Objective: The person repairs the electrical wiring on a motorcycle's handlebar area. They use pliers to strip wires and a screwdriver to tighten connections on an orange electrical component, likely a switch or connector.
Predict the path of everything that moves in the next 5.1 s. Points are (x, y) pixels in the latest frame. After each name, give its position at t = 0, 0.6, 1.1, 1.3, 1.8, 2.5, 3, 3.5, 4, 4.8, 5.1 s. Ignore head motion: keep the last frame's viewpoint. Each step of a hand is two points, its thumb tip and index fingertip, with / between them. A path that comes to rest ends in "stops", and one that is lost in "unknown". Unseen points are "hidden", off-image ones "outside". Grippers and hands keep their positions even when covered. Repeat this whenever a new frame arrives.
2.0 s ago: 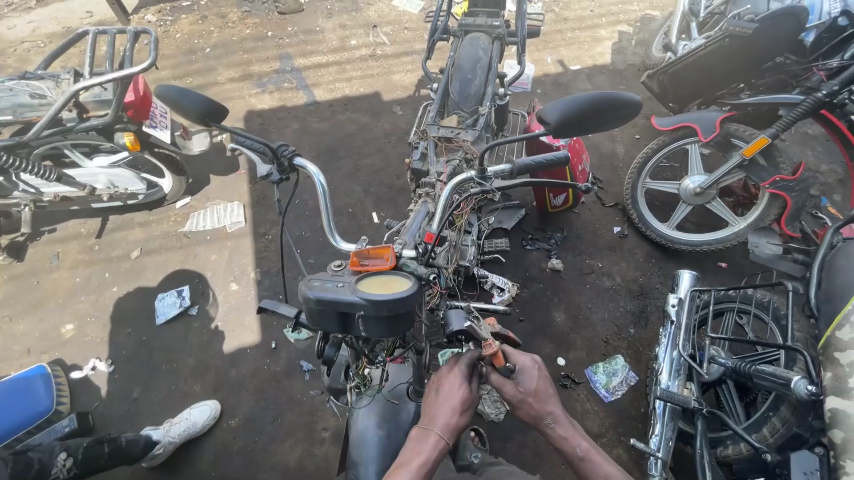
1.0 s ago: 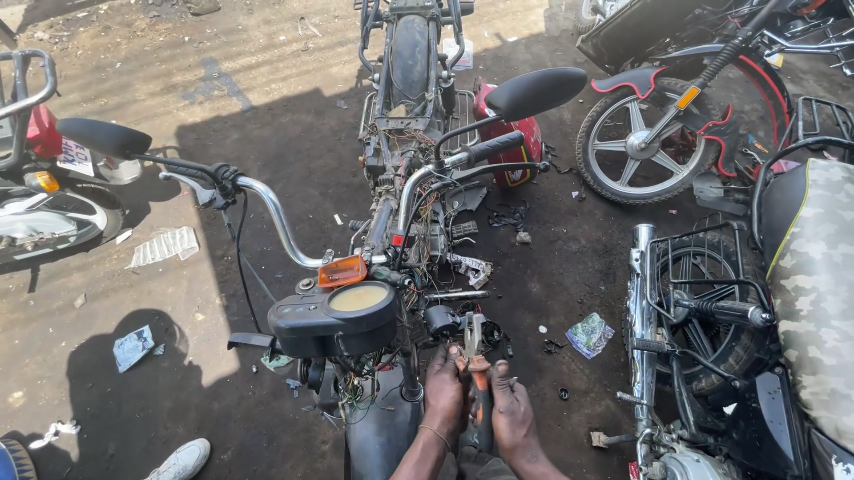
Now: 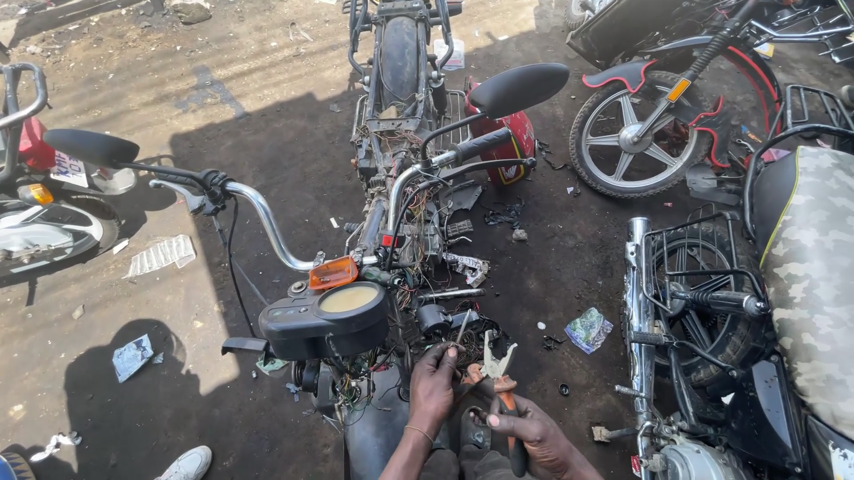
orange-handled pliers: (504, 395) (481, 368) (486, 373) (484, 373) (477, 385) (497, 384) (494, 358) (342, 266) (344, 278) (358, 272) (358, 272)
long thin metal screwdriver: (462, 329) (482, 337) (486, 335) (484, 334) (474, 328) (468, 336) (465, 348) (465, 350) (466, 337) (460, 381) (493, 317)
left hand: (454, 350)/(462, 351) (464, 351)/(470, 353) (467, 351)/(468, 359) (466, 350)/(471, 354) (452, 350)/(456, 364) (455, 355)/(466, 363) (464, 365)/(469, 363) (463, 367)/(468, 360) (462, 362)/(466, 355) (446, 356)/(452, 360) (449, 355)/(458, 357)
right hand: (490, 413)/(505, 423) (488, 393)/(483, 374) (482, 397)/(486, 399) (486, 392)/(488, 382) (466, 382)/(475, 403) (486, 400)/(502, 412) (481, 374)/(483, 365) (352, 291)/(360, 266) (359, 273)/(371, 267) (460, 397)/(460, 399) (514, 370)/(503, 362)

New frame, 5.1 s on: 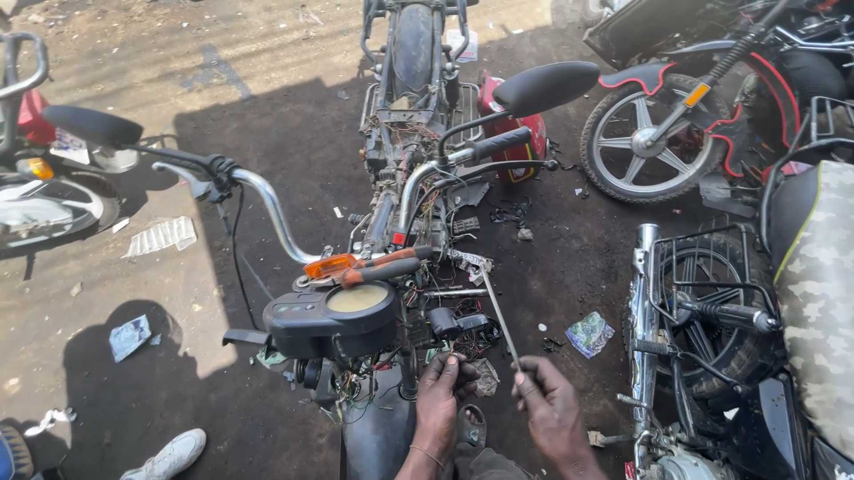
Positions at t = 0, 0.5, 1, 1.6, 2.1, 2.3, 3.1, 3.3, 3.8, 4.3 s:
long thin metal screwdriver: (502, 323) (421, 304) (489, 299) (463, 325) (487, 338) (492, 337) (492, 310) (485, 331) (480, 320) (454, 314)
right hand: (521, 379)/(510, 371) (455, 325)/(442, 318) (548, 316)/(539, 303) (484, 352)/(466, 334) (463, 327)/(448, 313) (462, 324)/(445, 315) (453, 293)/(447, 287) (450, 306)/(437, 301) (427, 297)/(431, 291) (418, 277)/(429, 287)

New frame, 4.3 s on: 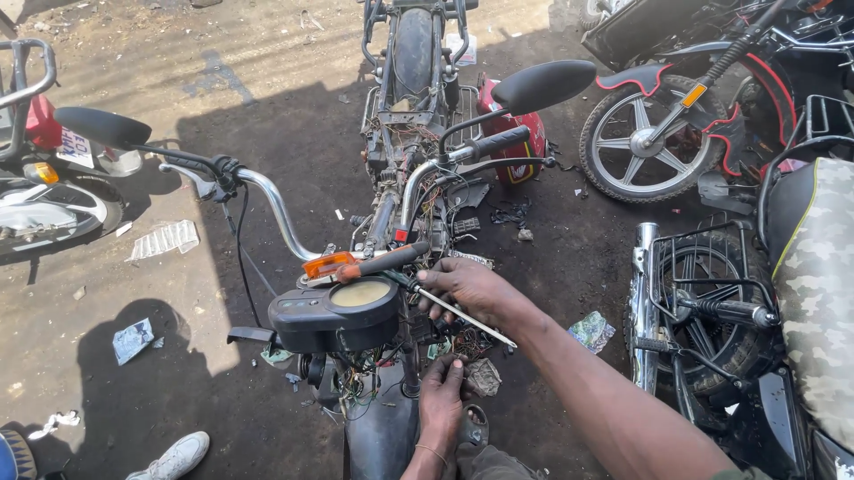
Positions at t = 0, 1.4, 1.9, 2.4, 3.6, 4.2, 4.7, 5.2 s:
orange indicator light with green circuit board: hidden hidden hidden (484, 370) (463, 384) (462, 389) (464, 382) (468, 382)
left hand: (458, 362)/(466, 361) (446, 362)/(425, 347) (466, 336)/(462, 331) (480, 349)/(481, 344) (449, 369)/(449, 365) (446, 372)/(442, 362) (449, 374)/(449, 368) (457, 361)/(460, 363)
right hand: (418, 274)/(429, 283) (488, 366)/(492, 376) (489, 366)/(490, 376) (491, 365)/(491, 372) (476, 362)/(474, 363) (465, 356)/(459, 357) stops

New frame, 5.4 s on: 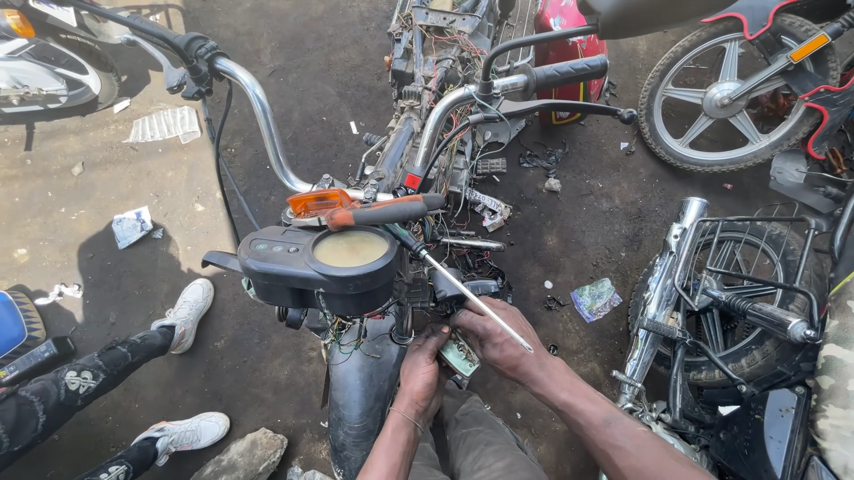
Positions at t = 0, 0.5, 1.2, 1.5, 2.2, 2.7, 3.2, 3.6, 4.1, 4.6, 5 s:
orange indicator light with green circuit board: (458, 356) (462, 358) (448, 352) (451, 347) (455, 348) (449, 345) stops
left hand: (448, 330)/(447, 331) (448, 332)/(446, 328) (437, 336)/(439, 332) (439, 330)/(429, 325) (441, 330)/(430, 320) (441, 339)/(431, 314) (443, 340)/(433, 313) stops
right hand: (464, 327)/(452, 324) (466, 331)/(451, 329) (467, 330)/(463, 329) (465, 335)/(466, 335) (464, 337)/(464, 332) (465, 340)/(473, 336) (466, 340)/(463, 336) (474, 338)/(470, 340) (469, 342)/(475, 344) (467, 338)/(466, 333) (464, 338)/(465, 336)

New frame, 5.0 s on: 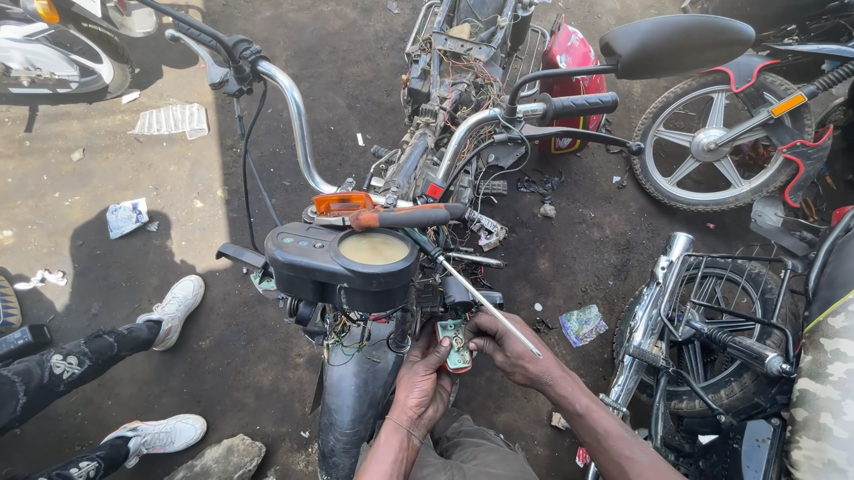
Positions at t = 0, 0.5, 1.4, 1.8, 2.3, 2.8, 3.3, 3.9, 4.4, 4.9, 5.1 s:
left hand: (449, 340)/(441, 316) (446, 336)/(437, 315) (449, 347)/(443, 344) (452, 344)/(451, 345) (459, 354)/(456, 346) (442, 339)/(443, 337) (456, 348)/(444, 328) (460, 353)/(433, 324) (451, 358)/(431, 333) (442, 343)/(440, 333) (440, 332)/(447, 343)
right hand: (469, 343)/(470, 341) (464, 341)/(461, 337) (462, 338)/(460, 338) (458, 340)/(456, 334) (458, 334)/(469, 317) (458, 338)/(467, 317) (460, 338)/(468, 322) (458, 353)/(466, 352) (464, 349)/(470, 356) (471, 350)/(474, 351) (471, 349)/(476, 350)

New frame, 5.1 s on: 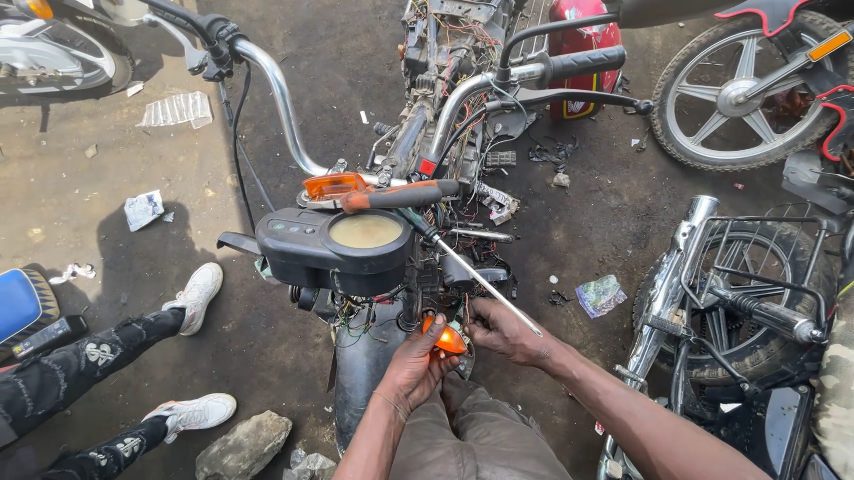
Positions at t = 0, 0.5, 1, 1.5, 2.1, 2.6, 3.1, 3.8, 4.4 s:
orange indicator light with green circuit board: (444, 336) (445, 333) (449, 341) (450, 336) (445, 326) (460, 331) (482, 303) (476, 302) (471, 339)
left hand: (441, 317)/(450, 327) (440, 310)/(446, 318) (454, 339)/(444, 318) (453, 316)/(451, 322) (443, 297)/(457, 326) (455, 311)/(452, 315) (471, 311)/(459, 288) (462, 303)/(457, 287) (458, 322)/(451, 308)
right hand: (475, 332)/(480, 333) (469, 327)/(475, 328) (462, 331)/(472, 335) (482, 326)/(482, 328) (475, 324)/(478, 327) (467, 342)/(471, 333) (496, 312)/(494, 289) (493, 310)/(493, 286) (492, 327)/(484, 319)

